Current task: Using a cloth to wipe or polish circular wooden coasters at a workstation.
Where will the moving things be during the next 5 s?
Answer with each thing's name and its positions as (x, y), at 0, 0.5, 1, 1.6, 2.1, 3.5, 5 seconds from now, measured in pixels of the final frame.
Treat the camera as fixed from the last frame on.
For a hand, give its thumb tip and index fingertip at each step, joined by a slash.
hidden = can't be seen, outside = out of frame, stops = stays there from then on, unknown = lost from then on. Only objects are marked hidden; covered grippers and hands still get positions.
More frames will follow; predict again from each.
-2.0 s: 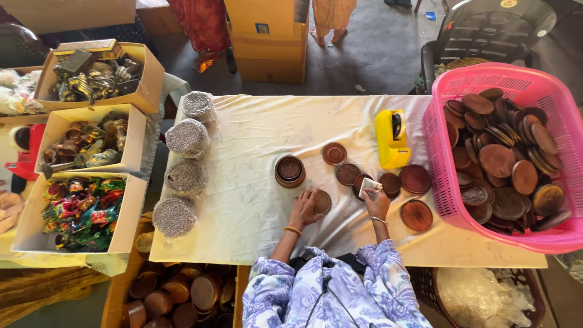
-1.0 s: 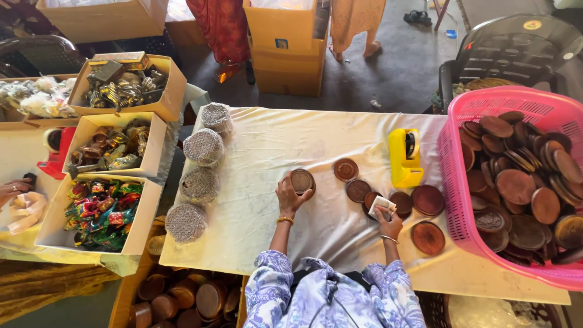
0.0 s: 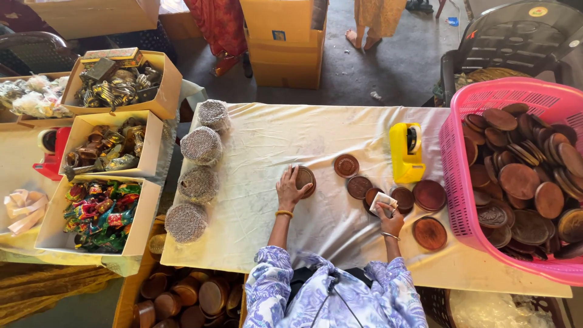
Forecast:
round brown wooden coaster: (303, 179) (302, 179) (286, 173) (327, 199) (325, 207) (338, 213) (332, 190)
small white folded cloth: (383, 204) (382, 204) (387, 199) (342, 190) (332, 191) (343, 197) (331, 194)
left hand: (313, 185)/(297, 164) (311, 189)/(297, 164) (278, 173)/(281, 169) (319, 193)/(329, 189) (316, 191)/(331, 195) (335, 200)/(340, 212) (308, 190)/(329, 183)
right hand: (377, 204)/(380, 201) (376, 204)/(379, 201) (391, 198)/(408, 191) (325, 201)/(326, 182) (328, 201)/(325, 190) (348, 187)/(353, 187) (318, 208)/(320, 187)

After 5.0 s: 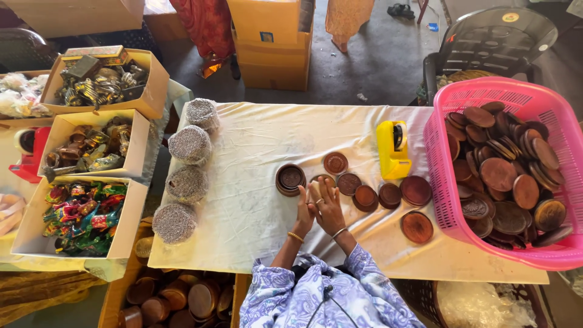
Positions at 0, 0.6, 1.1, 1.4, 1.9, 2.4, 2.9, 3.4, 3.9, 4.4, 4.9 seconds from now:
round brown wooden coaster: (322, 186) (321, 184) (325, 195) (328, 192) (324, 193) (324, 197) (325, 195) (325, 199) (324, 195) (323, 199) (325, 192)
small white folded cloth: (321, 190) (325, 179) (327, 184) (333, 183) (339, 195) (334, 188) (339, 192) (334, 188) (338, 194) (330, 184) (341, 187)
left hand: (298, 186)/(318, 180) (316, 191)/(320, 190) (321, 199)/(325, 191) (325, 196)/(328, 187) (321, 193)/(318, 189) (327, 198)/(323, 196) (321, 191)/(326, 193) (327, 199)/(321, 194) (321, 192)/(321, 190) (323, 201)/(322, 197) (325, 197)/(322, 196)
right hand: (309, 204)/(310, 183) (323, 185)/(329, 167) (326, 193)/(323, 178) (333, 188)/(334, 176) (342, 190)/(335, 187) (336, 185)/(332, 180) (336, 189)/(334, 181) (331, 192)/(333, 178) (333, 193)/(334, 188) (331, 190)/(327, 180) (338, 187)/(338, 177)

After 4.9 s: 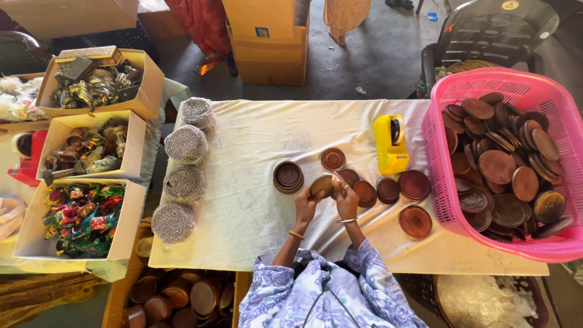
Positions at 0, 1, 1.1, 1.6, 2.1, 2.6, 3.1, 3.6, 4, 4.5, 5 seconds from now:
round brown wooden coaster: (322, 187) (314, 189) (315, 194) (311, 195) (311, 192) (299, 186) (316, 194) (314, 195) (321, 202) (318, 205) (318, 199)
small white folded cloth: (338, 181) (311, 194) (321, 189) (312, 189) (310, 194) (318, 192) (331, 188) (313, 187) (322, 188) (317, 195) (318, 192)
left hand: (323, 192)/(320, 191) (297, 182)/(322, 183) (300, 185)/(322, 182) (301, 184)/(324, 181) (299, 186)/(313, 181) (280, 179)/(299, 172) (301, 182)/(319, 182) (303, 182)/(321, 178) (327, 212)/(330, 199) (325, 208)/(328, 198) (324, 207)/(326, 189)
right hand: (335, 182)/(336, 172) (316, 201)/(311, 191) (324, 196)/(323, 185) (311, 198)/(312, 190) (309, 202)/(310, 194) (325, 199)/(322, 186) (330, 188)/(333, 180) (320, 200)/(310, 187) (330, 198)/(319, 186) (323, 204)/(317, 195) (325, 204)/(318, 196)

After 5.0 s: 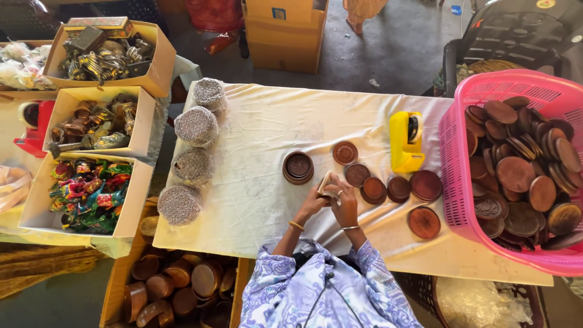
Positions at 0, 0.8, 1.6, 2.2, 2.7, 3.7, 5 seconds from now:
small white folded cloth: (327, 184) (332, 181) (322, 181) (332, 174) (343, 179) (339, 178) (344, 183)
left hand: (330, 199)/(334, 181) (328, 192)/(332, 182) (325, 195)/(328, 190) (327, 186)/(325, 177) stops
right hand: (332, 197)/(327, 188) (336, 187)/(331, 174) (326, 190)/(313, 176) (335, 179)/(332, 164) (343, 178)/(341, 165) (337, 181)/(332, 173) (346, 179)/(343, 174)

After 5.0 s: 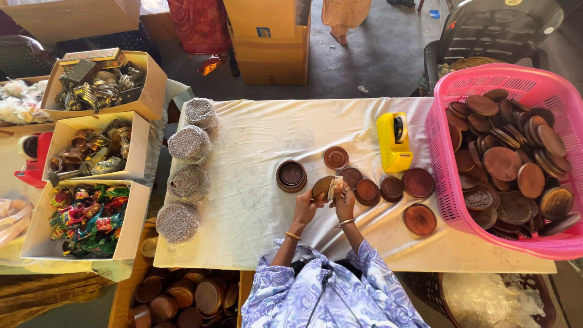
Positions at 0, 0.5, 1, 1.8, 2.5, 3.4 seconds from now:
small white folded cloth: (336, 188) (331, 186) (322, 189) (327, 184) (326, 183) (323, 188)
left hand: (323, 195)/(324, 188) (322, 199)/(324, 193) (308, 184)/(314, 187) (316, 187)/(321, 190) (312, 186)/(319, 193) (313, 191)/(323, 190)
right hand: (337, 184)/(335, 179) (329, 190)/(325, 179) (327, 189)/(328, 183) (330, 187)/(329, 177) (326, 186)/(323, 176) (315, 197)/(318, 176)

